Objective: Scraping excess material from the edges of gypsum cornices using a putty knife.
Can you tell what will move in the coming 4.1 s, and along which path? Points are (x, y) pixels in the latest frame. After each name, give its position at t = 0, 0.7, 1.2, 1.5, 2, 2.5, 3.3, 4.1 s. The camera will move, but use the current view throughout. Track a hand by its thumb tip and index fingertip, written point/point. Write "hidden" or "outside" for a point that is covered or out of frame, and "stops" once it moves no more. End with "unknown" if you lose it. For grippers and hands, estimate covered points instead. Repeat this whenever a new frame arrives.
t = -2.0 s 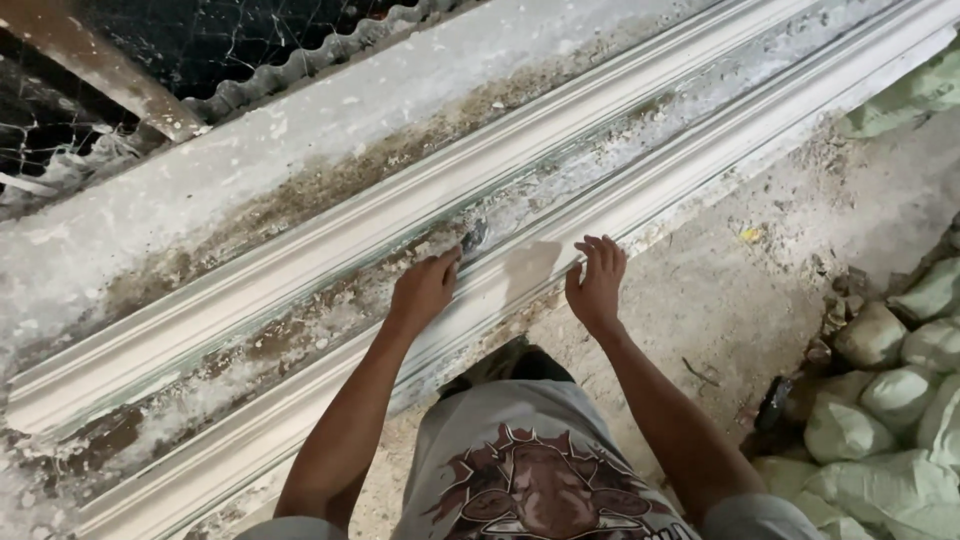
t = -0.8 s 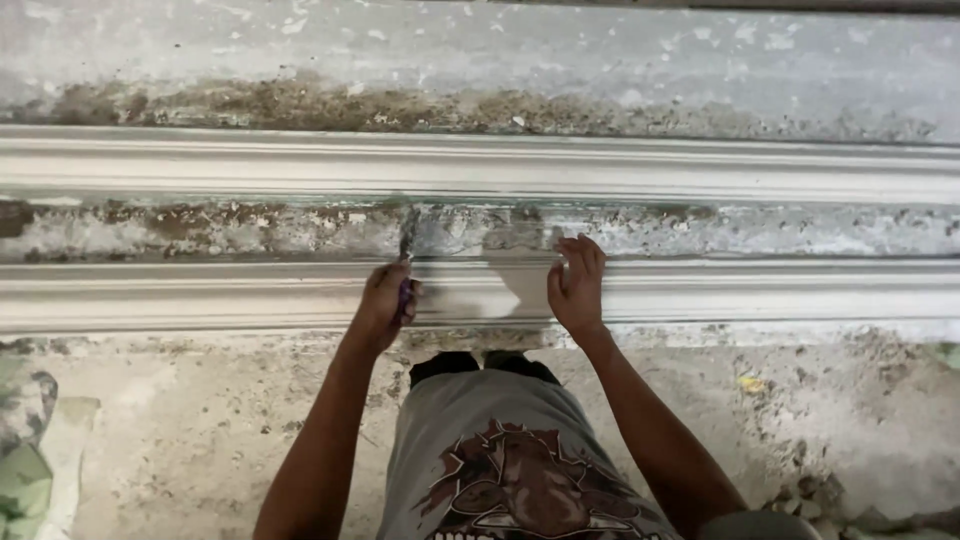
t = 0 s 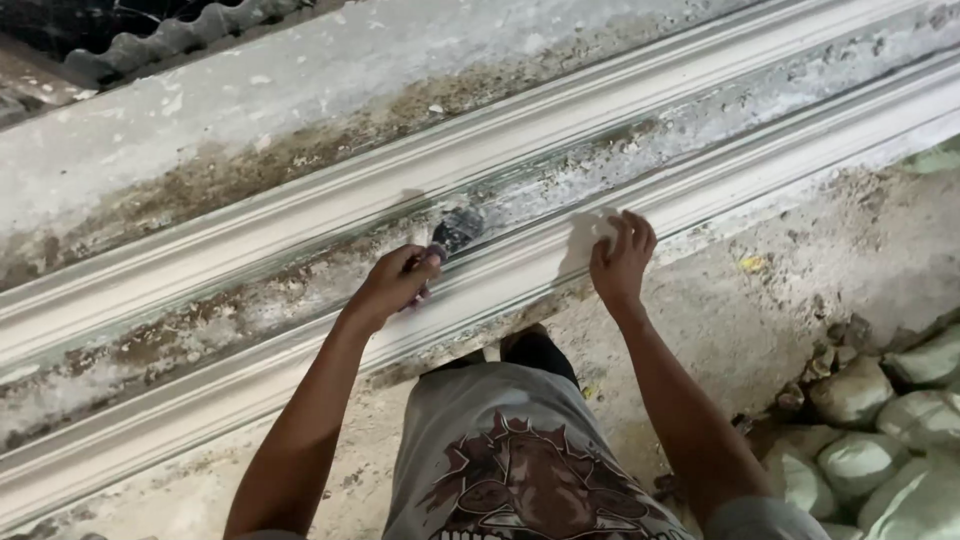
putty knife with purple handle: (442, 245) (493, 223) (510, 211) (461, 227) (529, 195) (560, 177) (584, 158) (598, 164)
left hand: (438, 261)/(435, 262) (473, 245)/(471, 227) (488, 230)/(487, 214) (442, 242)/(445, 224) (508, 210)/(513, 196) (539, 188)/(535, 181) (567, 173)/(561, 166) (575, 174)/(567, 170)
right hand: (608, 240)/(611, 220) (647, 192)/(655, 171) (637, 190)/(651, 166) (638, 191)/(655, 166) (640, 192)/(666, 171) (639, 191)/(667, 168) (638, 186)/(663, 165) (636, 188)/(659, 168)

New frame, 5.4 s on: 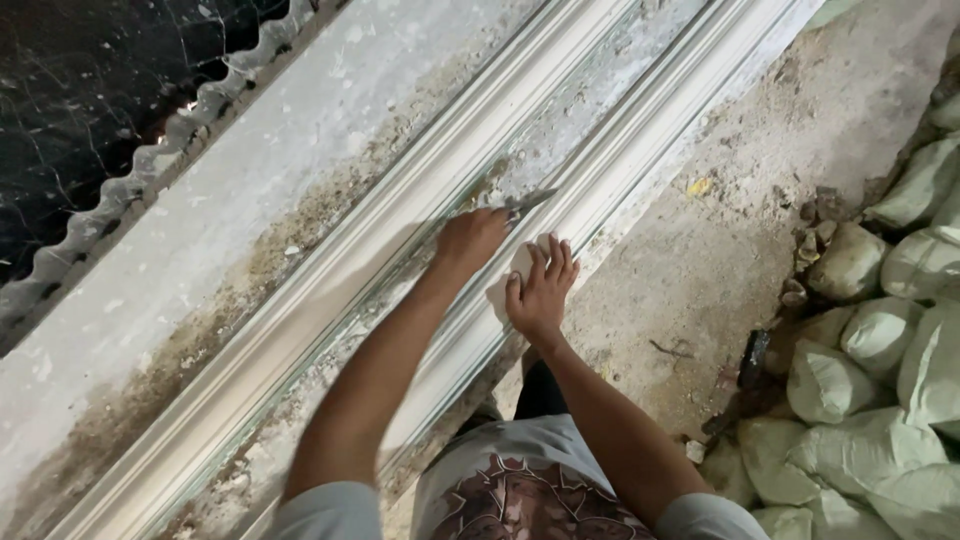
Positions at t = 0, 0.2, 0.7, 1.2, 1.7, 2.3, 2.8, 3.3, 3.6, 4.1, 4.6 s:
putty knife with purple handle: (518, 208) (515, 213) (549, 217) (554, 232) (544, 251) (577, 225) (598, 217) (613, 203) (651, 159) (588, 212) (555, 221)
left hand: (504, 229)/(501, 221) (500, 230)/(493, 229) (533, 238)/(527, 235) (537, 258)/(535, 249) (532, 271)/(528, 260) (569, 246)/(557, 238) (582, 232)/(580, 213) (600, 218)/(593, 215) (636, 168)/(630, 170) (591, 224)/(600, 198) (548, 243)/(541, 221)
right hand: (515, 274)/(533, 244) (515, 276)/(536, 245) (638, 244)/(655, 215) (680, 192)/(695, 161) (682, 199)/(692, 171) (683, 201)/(695, 172) (681, 203)/(692, 177) (677, 208)/(690, 180) (674, 207)/(687, 179) (673, 209)/(690, 177) (684, 208)/(695, 180)

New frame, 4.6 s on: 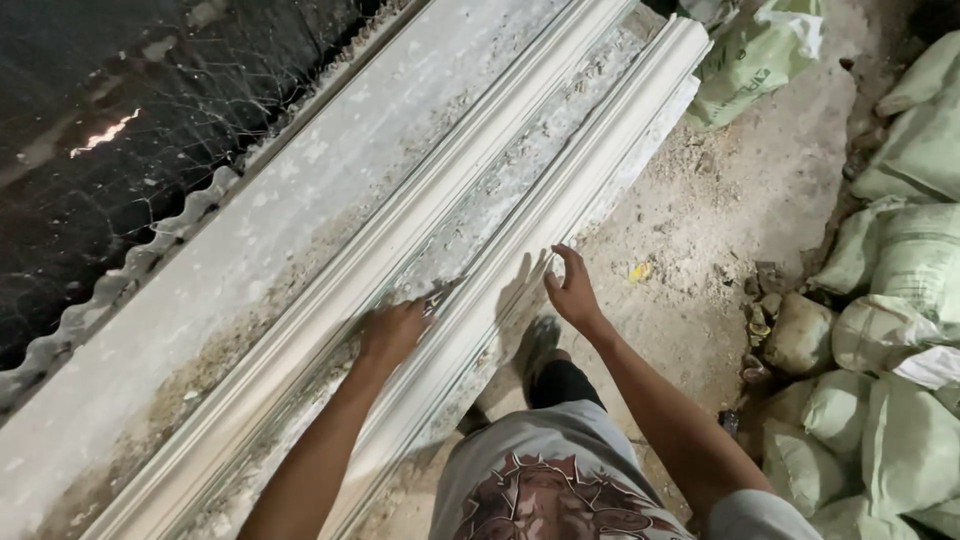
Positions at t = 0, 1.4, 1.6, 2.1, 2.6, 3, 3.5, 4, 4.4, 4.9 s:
putty knife with purple handle: (434, 301) (497, 269) (476, 310) (518, 251) (550, 205) (551, 211) (524, 243) (534, 220) (538, 213) (539, 203)
left hand: (429, 323)/(421, 303) (485, 286)/(482, 272) (458, 329)/(459, 311) (504, 272)/(504, 255) (538, 224)/(533, 218) (532, 230)/(531, 220) (509, 261)/(503, 249) (517, 238)/(512, 233) (522, 226)/(512, 225) (519, 218)/(515, 211)
right hand: (546, 272)/(554, 247) (599, 218)/(606, 195) (615, 206)/(620, 179) (610, 203)/(619, 178) (604, 205)/(614, 178) (604, 207)/(613, 180) (606, 207)/(618, 180) (585, 229)/(605, 195) (613, 181)/(627, 154) (609, 186)/(624, 160)

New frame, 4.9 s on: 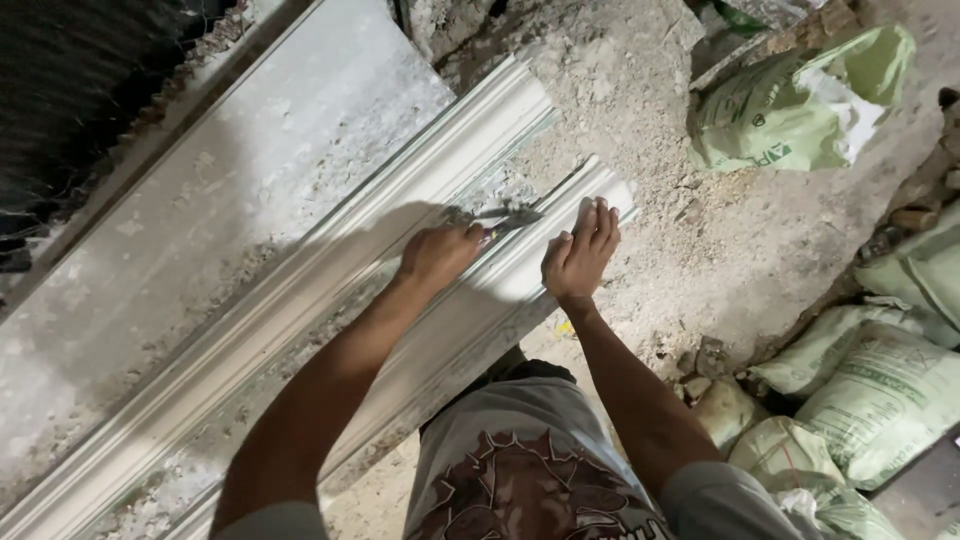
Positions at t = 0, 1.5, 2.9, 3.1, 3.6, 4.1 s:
putty knife with purple handle: (497, 229) (547, 179) (523, 173) (494, 189) (371, 303) (281, 484)
left hand: (470, 243)/(469, 232) (536, 187)/(527, 187) (503, 207)/(522, 172) (480, 221)/(490, 196) (372, 336)/(350, 297) (300, 504)/(285, 490)
right hand: (569, 232)/(594, 204) (564, 232)/(587, 202) (555, 229)/(579, 199) (549, 227)/(569, 197) (519, 220)/(541, 192) (379, 304)/(365, 281)

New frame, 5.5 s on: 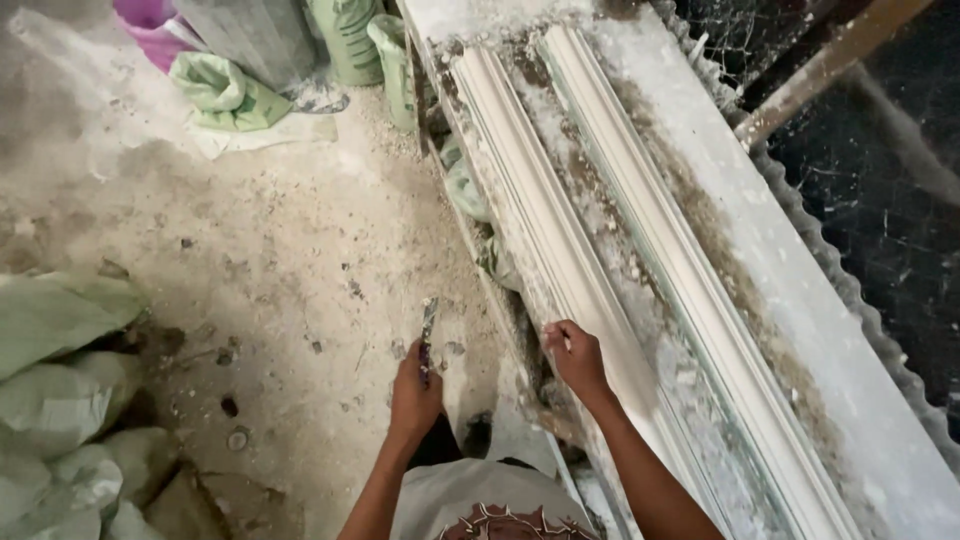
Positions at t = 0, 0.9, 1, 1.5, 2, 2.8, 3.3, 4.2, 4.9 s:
putty knife with purple handle: (426, 339) (377, 169) (381, 169) (380, 151) (370, 146) (368, 161) (378, 168) (323, 135) (312, 135)
left hand: (432, 371)/(418, 340) (381, 206)/(374, 180) (391, 205)/(381, 177) (386, 186)/(376, 157) (374, 190)/(370, 153) (379, 183)/(365, 155) (392, 192)/(376, 165) (313, 124)/(324, 130) (275, 134)/(298, 138)
right hand: (549, 328)/(547, 326) (423, 188)/(431, 159) (418, 184)/(428, 157) (419, 176)/(428, 149) (413, 177)/(422, 150) (414, 182)/(421, 154) (414, 176)/(422, 149) (407, 176)/(416, 149) (403, 229)/(421, 208)

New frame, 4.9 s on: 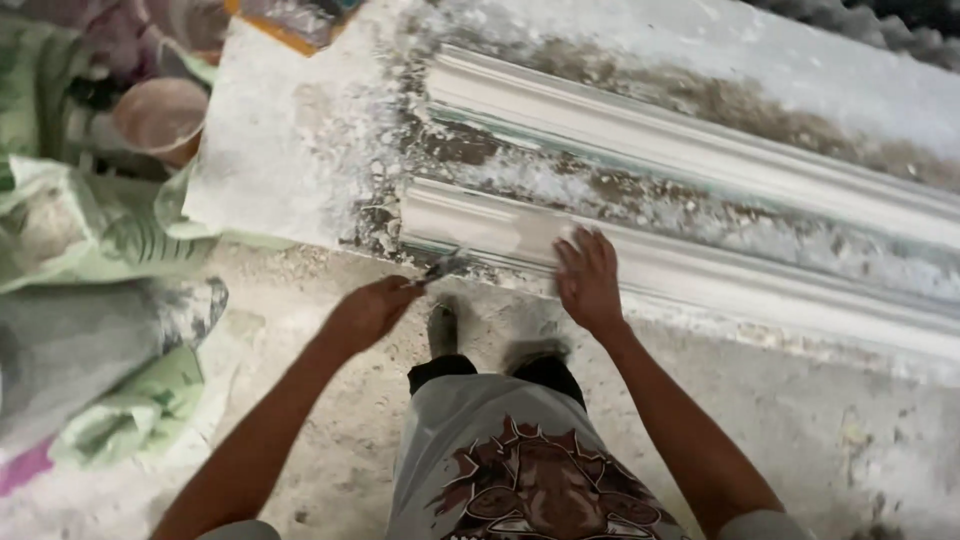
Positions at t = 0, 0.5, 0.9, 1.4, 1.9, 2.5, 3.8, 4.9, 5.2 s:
putty knife with purple handle: (429, 276) (403, 272) (423, 286) (443, 288) (523, 304) (516, 303) (524, 299) (651, 326) (614, 319)
left hand: (407, 304)/(422, 288) (383, 298)/(401, 286) (398, 310)/(415, 300) (419, 310)/(431, 305) (506, 326)/(520, 320) (490, 322)/(510, 315) (498, 318)/(513, 312) (629, 344)/(639, 338) (595, 338)/(603, 332)
right hand: (559, 275)/(559, 247) (602, 319)/(637, 309) (594, 315)/(635, 312) (591, 317)/(631, 312) (584, 317)/(626, 312) (576, 316)/(619, 311) (673, 372)/(687, 359) (692, 341)/(737, 338) (693, 341)/(741, 339)

